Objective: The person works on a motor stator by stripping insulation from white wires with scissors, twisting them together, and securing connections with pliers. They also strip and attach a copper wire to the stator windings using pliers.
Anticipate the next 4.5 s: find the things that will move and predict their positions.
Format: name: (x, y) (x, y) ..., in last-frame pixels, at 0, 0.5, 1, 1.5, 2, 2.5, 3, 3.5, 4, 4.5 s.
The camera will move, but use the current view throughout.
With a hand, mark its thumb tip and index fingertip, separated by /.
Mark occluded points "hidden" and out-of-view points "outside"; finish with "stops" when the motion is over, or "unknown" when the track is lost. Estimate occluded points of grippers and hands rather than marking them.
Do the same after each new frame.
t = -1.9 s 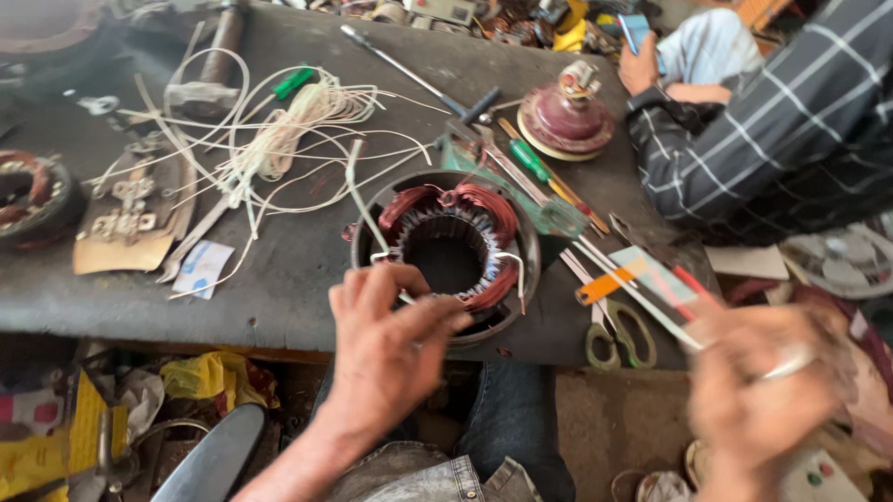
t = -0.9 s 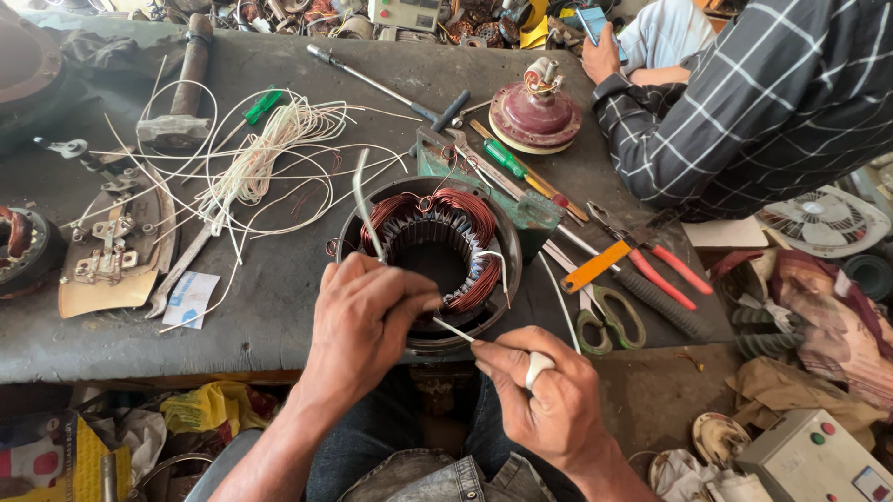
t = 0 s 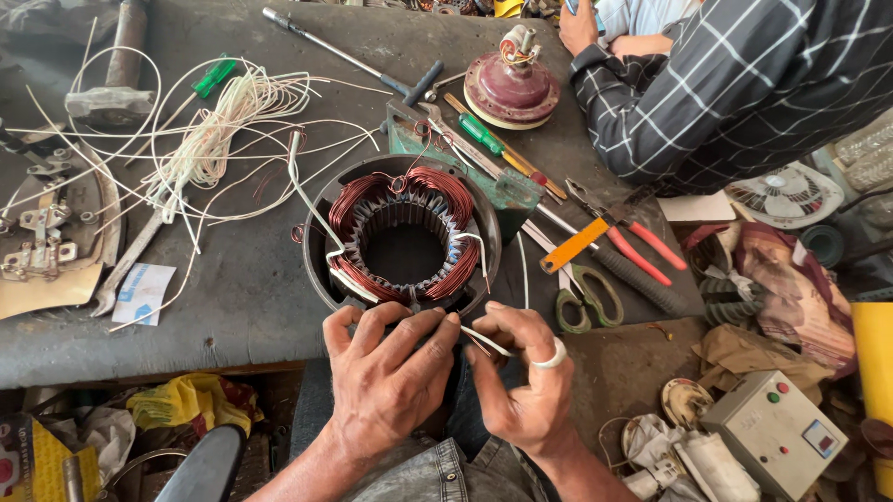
green-handled scissors: (580, 283) (580, 283) (574, 288) (648, 448) (609, 336) (615, 290) (634, 260) (581, 216) stops
long white insulation sleeve: (526, 293) (556, 298) (569, 335) (586, 335) (613, 307) (598, 247) (589, 278) (592, 311) stops
thin white sleeve piece: hidden hidden hidden hidden hidden hidden hidden (569, 386) (562, 359) (556, 334)
left hand: (446, 350)/(455, 318) (473, 375)/(491, 356) (519, 356)/(512, 362) (552, 300)/(546, 307) (581, 275)/(580, 271) (581, 250)/(578, 242) (588, 273)/(583, 262) (565, 399)/(557, 389) (526, 422)/(528, 405) (466, 333)/(465, 317)
right hand: (473, 348)/(492, 307) (523, 372)/(543, 349) (578, 317)/(596, 297) (624, 474)/(654, 437) (586, 363)/(601, 335) (604, 308)/(615, 282) (629, 287)/(659, 263) (613, 315)/(601, 305) (535, 415)/(536, 402) (523, 339)/(530, 329)

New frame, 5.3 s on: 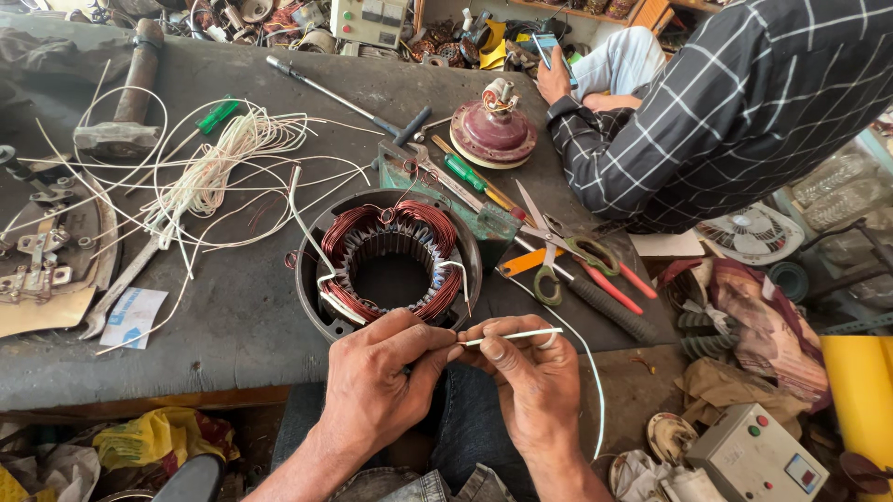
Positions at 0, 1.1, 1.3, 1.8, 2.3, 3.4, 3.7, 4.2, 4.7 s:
green-handled scissors: (558, 245) (558, 245) (558, 245) (558, 245) (558, 245) (558, 245) (558, 245) (575, 254) (493, 283)
thin white sleeve piece: (512, 336) (429, 355) (427, 350) (416, 341) hidden (443, 311) (426, 329) stops
left hand: (452, 348)/(451, 337) (370, 338)/(390, 309) (374, 333)/(381, 318) (390, 349)/(400, 315) (422, 329)/(435, 299) (418, 334)/(438, 285) (376, 348)/(379, 319) (150, 347)/(133, 331) (65, 315)/(39, 295)
right hand: (490, 342)/(491, 334) (410, 355)/(416, 338) (415, 354)/(426, 340) (447, 366)/(472, 319) (477, 307)/(481, 281) (484, 323)/(493, 308) (554, 288)/(596, 256) (581, 273)/(591, 251) (471, 91)/(486, 64)

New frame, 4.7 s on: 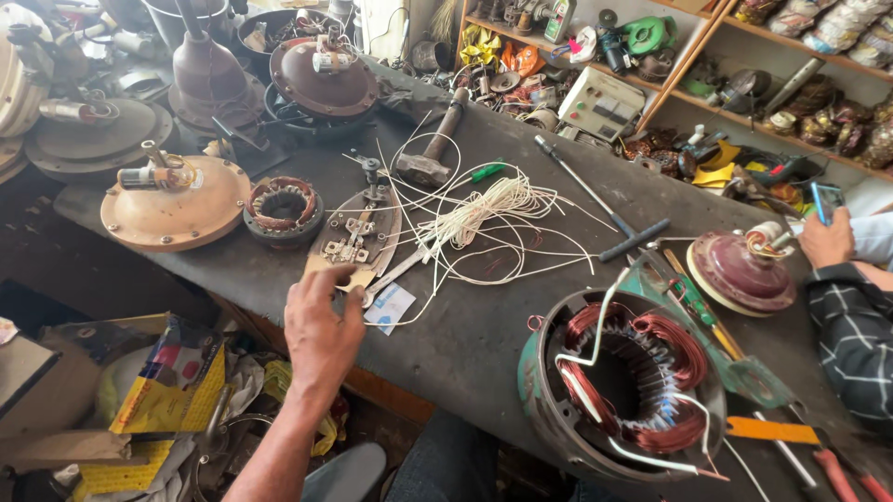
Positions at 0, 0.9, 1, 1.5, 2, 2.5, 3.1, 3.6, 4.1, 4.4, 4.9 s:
green-handled scissors: (684, 428) (466, 393) (474, 368) (477, 366) (471, 371) (462, 354) (476, 323) (456, 377) (467, 403) (466, 413) (507, 480)
bundle of white wire sleeving: (477, 212) (477, 212) (482, 210) (487, 207) (486, 214) (482, 252) (485, 249) (477, 248) (473, 244) (485, 251) (481, 252)
left hand: (357, 288)/(351, 267) (440, 266)/(439, 252) (443, 264)/(435, 249) (443, 244)/(439, 235) (456, 218)/(442, 214) (434, 214)/(444, 202) (459, 180)/(469, 152) (390, 209)/(408, 192) (391, 202)/(387, 190) (398, 191)/(402, 167) (463, 379)/(474, 364)
right hand: (744, 227)/(770, 207) (505, 399)/(501, 384) (466, 396)/(460, 385) (450, 410)/(453, 397) (448, 404)/(451, 393) (449, 364)/(440, 374) (472, 326)/(445, 340) (440, 386)/(432, 392) (448, 416)/(442, 418) (454, 437)/(447, 435) outside/(502, 496)

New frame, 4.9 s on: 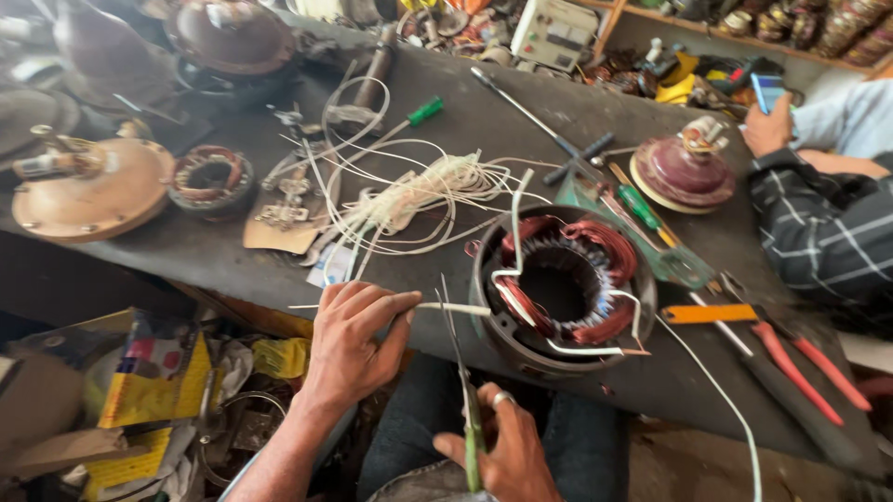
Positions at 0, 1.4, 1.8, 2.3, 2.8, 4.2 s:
green-handled scissors: (467, 397) (405, 390) (418, 394) (541, 464) (737, 364) (623, 215)
long white insulation sleeve: (726, 397) (726, 397) (726, 397) (726, 397) (781, 493) (776, 259)
short thick white sleeve piece: hidden hidden (368, 363) (356, 285) (426, 181) (434, 261)
left hand: (407, 311)/(415, 296) (349, 360)/(350, 342) (397, 366)/(388, 355) (385, 289)/(375, 286) (433, 190)/(423, 179) (434, 263)/(431, 256)
right hand: (445, 442)/(472, 416) (415, 456)/(404, 438) (429, 465)/(400, 405) (544, 477)/(538, 440) (701, 375)/(756, 357) (634, 243)/(640, 214)

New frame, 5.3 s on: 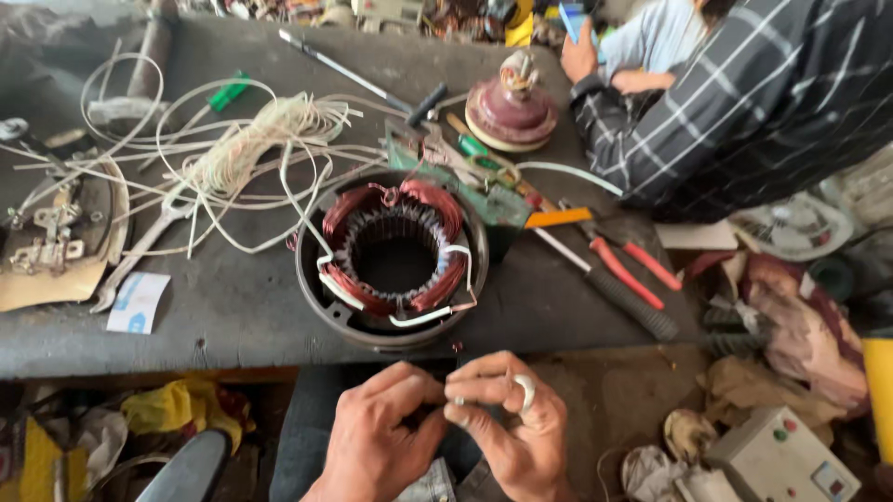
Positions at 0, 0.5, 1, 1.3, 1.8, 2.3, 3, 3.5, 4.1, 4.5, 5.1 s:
thin white sleeve piece: (421, 319) (440, 313) (438, 324) (437, 330) (435, 340) (448, 343) hidden hidden hidden hidden hidden
short thick white sleeve piece: (458, 400) (527, 321) (502, 327) (494, 326) (482, 363) (482, 358) (481, 348) (457, 320) (425, 318) (431, 314) hidden
left hand: (448, 409)/(443, 395) (445, 328)/(435, 302) (455, 337)/(443, 325) (456, 340)/(445, 322) (420, 344)/(420, 328) (407, 353)/(432, 329) (416, 352)/(435, 324) (412, 345)/(422, 282) (409, 326)/(417, 261) (404, 331)/(410, 259) (457, 303)/(460, 285)
right hand: (450, 409)/(460, 394) (532, 328)/(534, 314) (512, 325)/(513, 315) (501, 325)/(503, 315) (470, 368)/(488, 355) (464, 356)/(472, 348) (449, 345)/(454, 339) (463, 332)/(467, 301) (434, 331)/(442, 309) (444, 330)/(444, 285) (481, 297)/(485, 287)

